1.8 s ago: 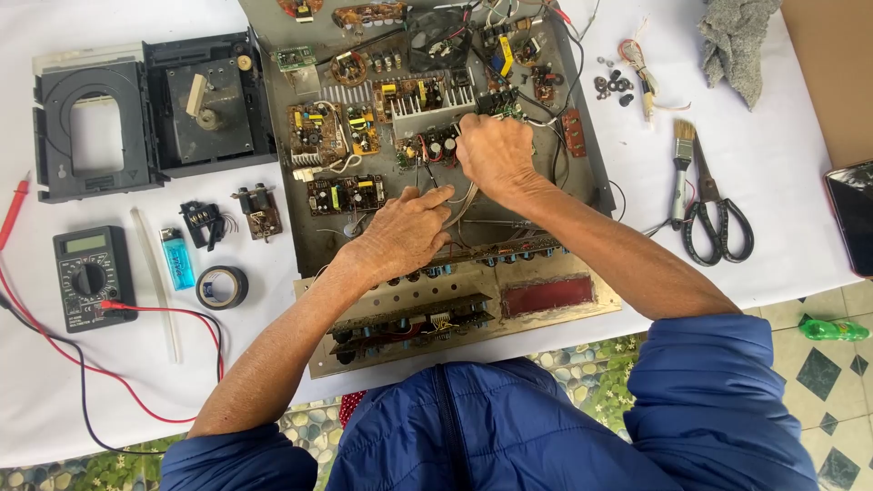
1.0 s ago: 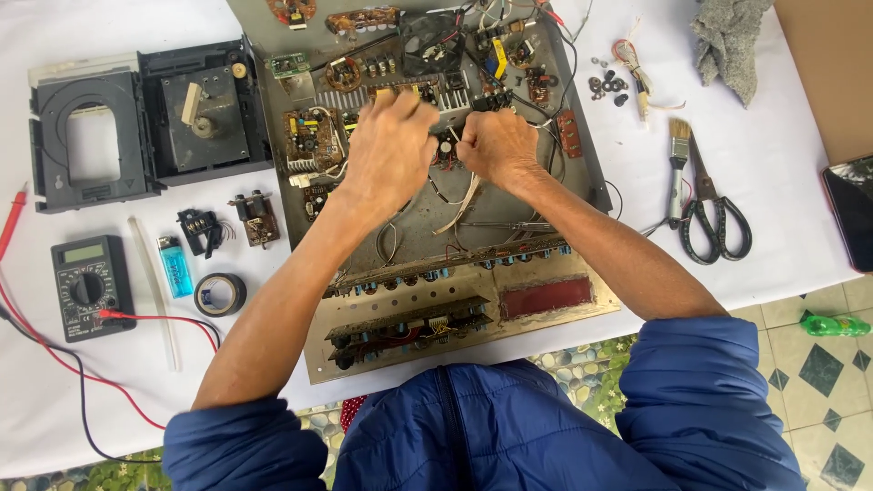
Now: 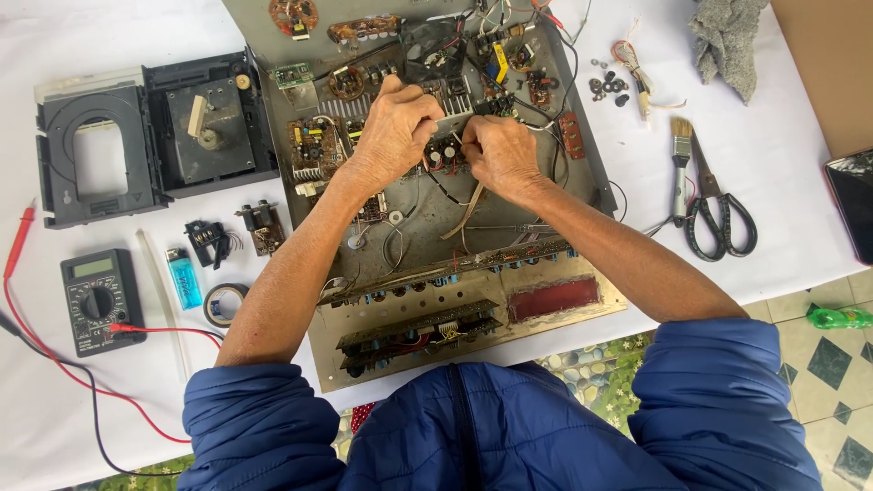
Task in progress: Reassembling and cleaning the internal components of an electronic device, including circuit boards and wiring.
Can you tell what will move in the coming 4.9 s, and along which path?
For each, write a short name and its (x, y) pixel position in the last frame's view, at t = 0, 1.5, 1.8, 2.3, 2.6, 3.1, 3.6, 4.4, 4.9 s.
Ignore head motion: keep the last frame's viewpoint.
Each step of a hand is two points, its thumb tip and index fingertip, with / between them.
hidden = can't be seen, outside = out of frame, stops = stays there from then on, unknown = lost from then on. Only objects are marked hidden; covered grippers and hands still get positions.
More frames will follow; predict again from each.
right hand: (478, 148)/(472, 147) (473, 151)/(465, 149) (473, 150)/(464, 143) (469, 152)/(470, 142) (468, 148)/(469, 145) (478, 134)/(474, 141) (462, 243)/(455, 239) (471, 221)/(470, 224) (469, 215)/(454, 197)

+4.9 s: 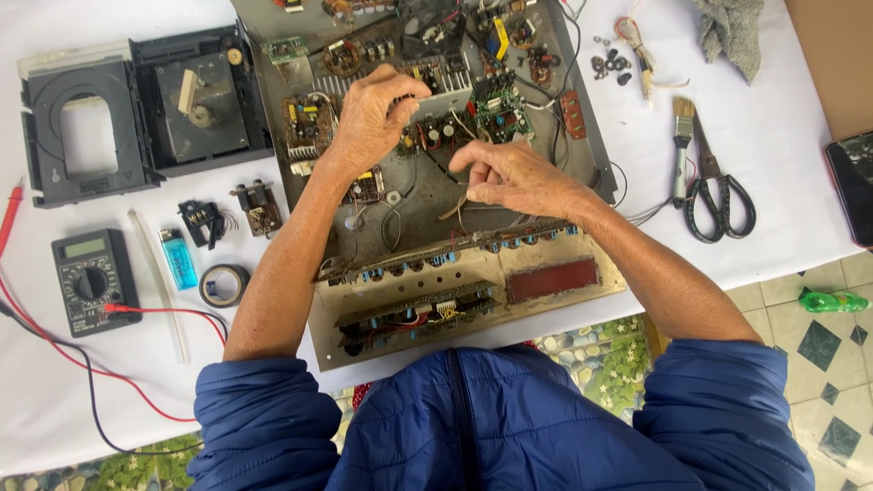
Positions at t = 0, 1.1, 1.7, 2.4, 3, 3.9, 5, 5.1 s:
left hand: (411, 98)/(427, 93) (409, 98)/(426, 87) (397, 178)/(395, 165) (410, 195)/(415, 171) (387, 193)/(390, 164) (465, 301)/(479, 298) (491, 196)/(498, 153) (493, 196)/(500, 149)
right hand: (469, 192)/(454, 174) (454, 209)/(455, 209) (436, 134)/(439, 144) (442, 123)/(427, 124) (472, 120)/(454, 109) (547, 244)/(554, 223) (519, 161)/(532, 157) (522, 158)/(532, 155)

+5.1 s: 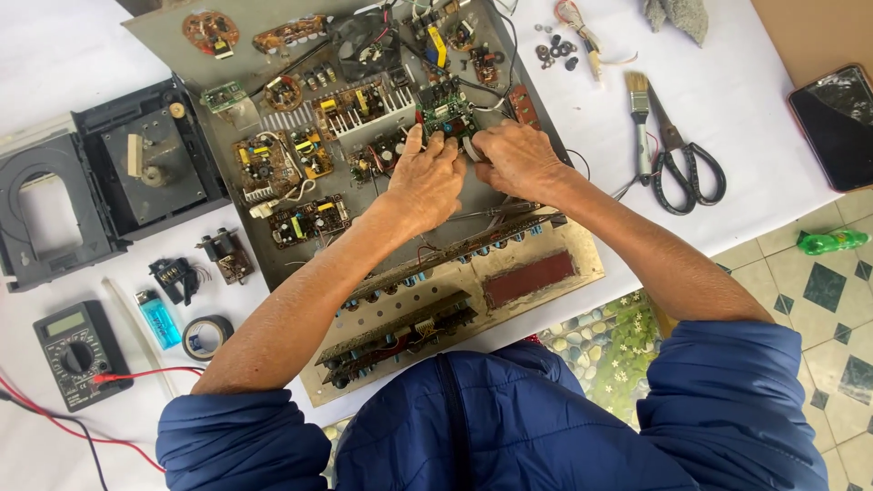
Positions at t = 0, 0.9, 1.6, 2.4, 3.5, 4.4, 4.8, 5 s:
small paintbrush: (641, 124) (641, 124) (641, 124) (641, 124) (628, 124) (586, 142) stops
left hand: (457, 208)/(455, 161) (453, 200)/(453, 157) (449, 193)/(451, 167) (442, 184)/(453, 154) (216, 290)/(197, 255) (379, 332)/(358, 309) (355, 316)/(358, 303) (348, 325)/(361, 317)
right hand: (478, 166)/(488, 162) (479, 156)/(481, 148) (555, 141)/(548, 123) (620, 176)/(618, 165) (648, 164)/(651, 146) (577, 221)/(580, 194) (549, 200)/(540, 189) (533, 197)/(520, 192)

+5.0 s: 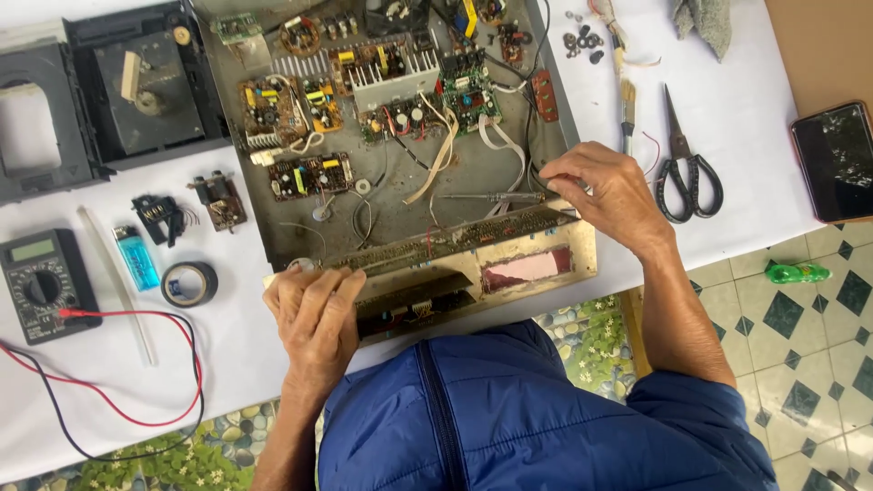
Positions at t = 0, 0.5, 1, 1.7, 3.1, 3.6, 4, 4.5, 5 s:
gold front panel with circuit boards: (436, 273) (437, 275) (435, 273) (439, 273) (433, 211) (439, 214) (444, 218) (449, 217) (436, 230)
clear-handled screwdriver: (495, 196) (479, 196) (583, 144) (578, 219) (595, 193) (594, 198) (596, 206) (598, 207) (595, 218)
left hand: (350, 283)/(364, 277) (345, 280)/(362, 272) (348, 284)/(327, 249) (295, 272)/(297, 268) (264, 256)/(270, 261) (283, 267)/(289, 272) (326, 296)/(225, 242) (328, 284)/(259, 219) (273, 250)/(261, 246)
right hand: (550, 180)/(538, 173) (495, 200)/(500, 193) (607, 158)/(597, 149) (547, 229)/(556, 209) (555, 187)/(575, 154) (557, 182)/(581, 160) (567, 186)/(590, 171) (572, 186)/(594, 168) (568, 210)/(592, 178)

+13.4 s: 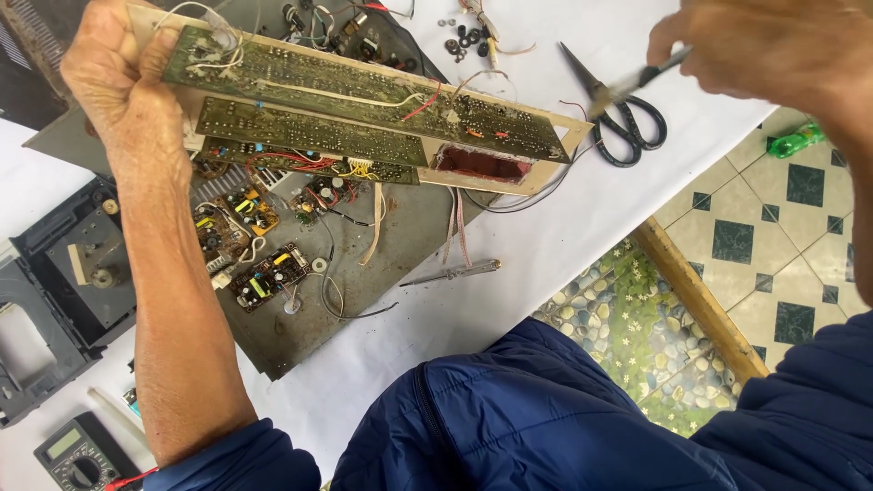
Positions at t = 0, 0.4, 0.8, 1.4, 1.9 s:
gold front panel with circuit boards: (362, 109) (366, 114) (363, 119) (347, 120) (357, 118)
small paintbrush: (641, 78) (625, 63) (586, 37) (391, 116) (476, 149)
left hand: (186, 21)/outside (181, 25)/(166, 96) (178, 21)/(163, 95) (175, 40)/(142, 93) (183, 42)/(122, 102)
right hand: (692, 64)/(669, 69) (674, 69)/(651, 65) (653, 43)/(631, 21) (450, 124)/(440, 139) (454, 167)/(518, 160)

